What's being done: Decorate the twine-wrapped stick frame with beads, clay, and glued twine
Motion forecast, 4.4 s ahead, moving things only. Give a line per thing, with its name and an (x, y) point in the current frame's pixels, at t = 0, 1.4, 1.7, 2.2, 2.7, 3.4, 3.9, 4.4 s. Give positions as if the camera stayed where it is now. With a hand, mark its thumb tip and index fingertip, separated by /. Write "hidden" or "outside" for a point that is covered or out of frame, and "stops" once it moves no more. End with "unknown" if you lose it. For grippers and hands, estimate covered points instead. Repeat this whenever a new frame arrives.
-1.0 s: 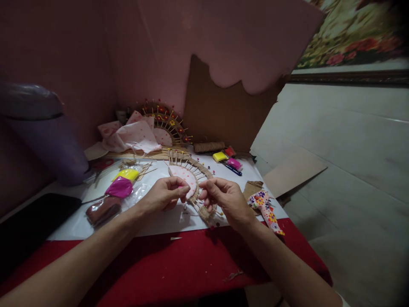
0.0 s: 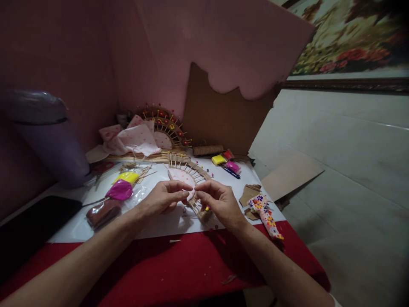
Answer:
left hand: (191, 192)/(192, 191) (195, 207)/(198, 208) stops
right hand: (197, 192)/(196, 193) (210, 211)/(210, 214) (210, 213)/(210, 213) (216, 211)/(213, 214) (216, 221)/(207, 213) (218, 221)/(209, 213) stops

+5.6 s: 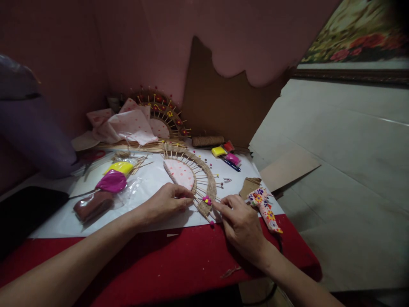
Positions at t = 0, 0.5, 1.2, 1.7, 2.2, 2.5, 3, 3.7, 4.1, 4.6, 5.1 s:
left hand: (193, 202)/(196, 203) (193, 202)/(196, 202) (193, 202)/(196, 202) (195, 189)/(189, 198) (192, 183)/(189, 190) (193, 185)/(188, 189) (195, 198)/(195, 199) stops
right hand: (222, 210)/(209, 202) (221, 212)/(207, 206) (220, 210)/(206, 204) (221, 186)/(211, 180) (189, 194)/(189, 192) (198, 186)/(197, 187) (215, 193)/(213, 188) (211, 196)/(213, 185) (211, 195)/(213, 184) (212, 194)/(214, 183) (207, 193)/(209, 181)

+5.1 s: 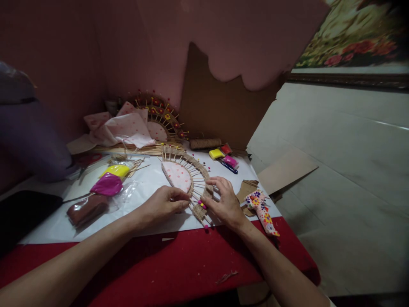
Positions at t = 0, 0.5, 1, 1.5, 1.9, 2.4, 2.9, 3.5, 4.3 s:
left hand: (189, 204)/(192, 203) (191, 196)/(191, 200) (190, 191)/(187, 191) (189, 187)/(182, 207) (191, 192)/(184, 207) (192, 195)/(184, 206) (191, 199)/(185, 204) (191, 194)/(188, 200) (188, 189)/(190, 188)
right hand: (204, 196)/(206, 184) (212, 187)/(215, 183) (216, 185)/(216, 193) (186, 198)/(184, 192) (190, 198)/(187, 198) (191, 200)/(187, 200) (191, 201)/(187, 199) (201, 187)/(199, 190) (201, 186)/(202, 190)

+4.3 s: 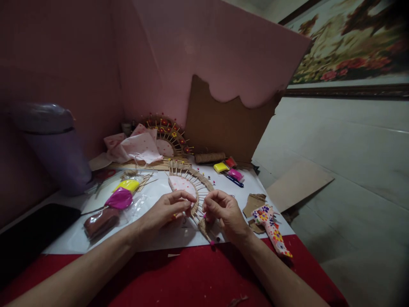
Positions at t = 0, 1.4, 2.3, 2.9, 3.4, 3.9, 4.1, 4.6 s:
small magenta clay lump: (179, 215) (187, 209) hidden hidden hidden hidden hidden hidden
left hand: (193, 203)/(195, 202) (199, 211)/(197, 209) (197, 213)/(196, 212) (218, 221)/(212, 228) (218, 226)/(213, 230) (208, 219)/(208, 223) (209, 217)/(207, 220) (209, 219)/(212, 221)
right hand: (206, 199)/(207, 204) (209, 200)/(208, 200) (219, 220)/(222, 220) (214, 229)/(216, 229) (223, 226)/(219, 218) (232, 232)/(230, 237) (227, 229)/(226, 235) (230, 228)/(223, 228)

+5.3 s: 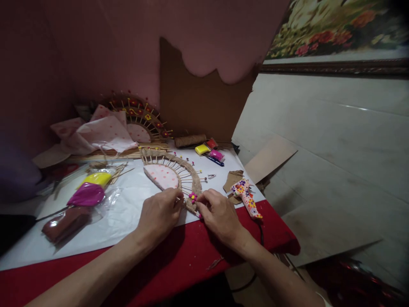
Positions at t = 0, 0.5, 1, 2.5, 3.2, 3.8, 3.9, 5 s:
right hand: (201, 202)/(198, 205) (200, 202)/(196, 205) (201, 204)/(195, 206) (201, 208)/(191, 202) (203, 207)/(194, 204) (202, 207)/(192, 202) stops

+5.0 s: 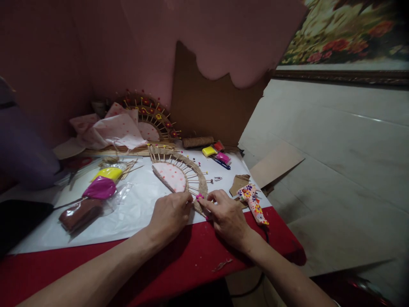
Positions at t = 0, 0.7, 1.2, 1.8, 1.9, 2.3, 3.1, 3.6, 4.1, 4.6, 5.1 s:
twine-wrapped stick frame with pink centre: (183, 178) (183, 178) (183, 178) (183, 176) (182, 174) (175, 176) (179, 172) stops
small magenta clay lump: hidden hidden hidden (168, 171) (165, 169) (150, 161) (185, 184) (183, 185) (184, 181) hidden hidden
small yellow clay lump: hidden hidden hidden hidden hidden hidden hidden hidden (181, 193) (192, 184) hidden
left hand: (186, 204)/(188, 206) (186, 203)/(188, 207) (184, 191)/(185, 188) (172, 173)/(173, 171) (169, 168)/(170, 168) (158, 160)/(158, 156) (191, 186)/(193, 180) (187, 175)/(187, 178) (184, 174)/(187, 173) (191, 181)/(189, 182) (196, 181)/(191, 190)
right hand: (210, 208)/(199, 201) (218, 201)/(206, 194) (215, 208)/(209, 209) (194, 223)/(189, 224) (190, 224)/(185, 224) (170, 226)/(168, 225) (197, 188)/(189, 184) (192, 193)/(186, 190) (189, 200)/(181, 192) (197, 190)/(192, 181) (194, 193)/(189, 184)

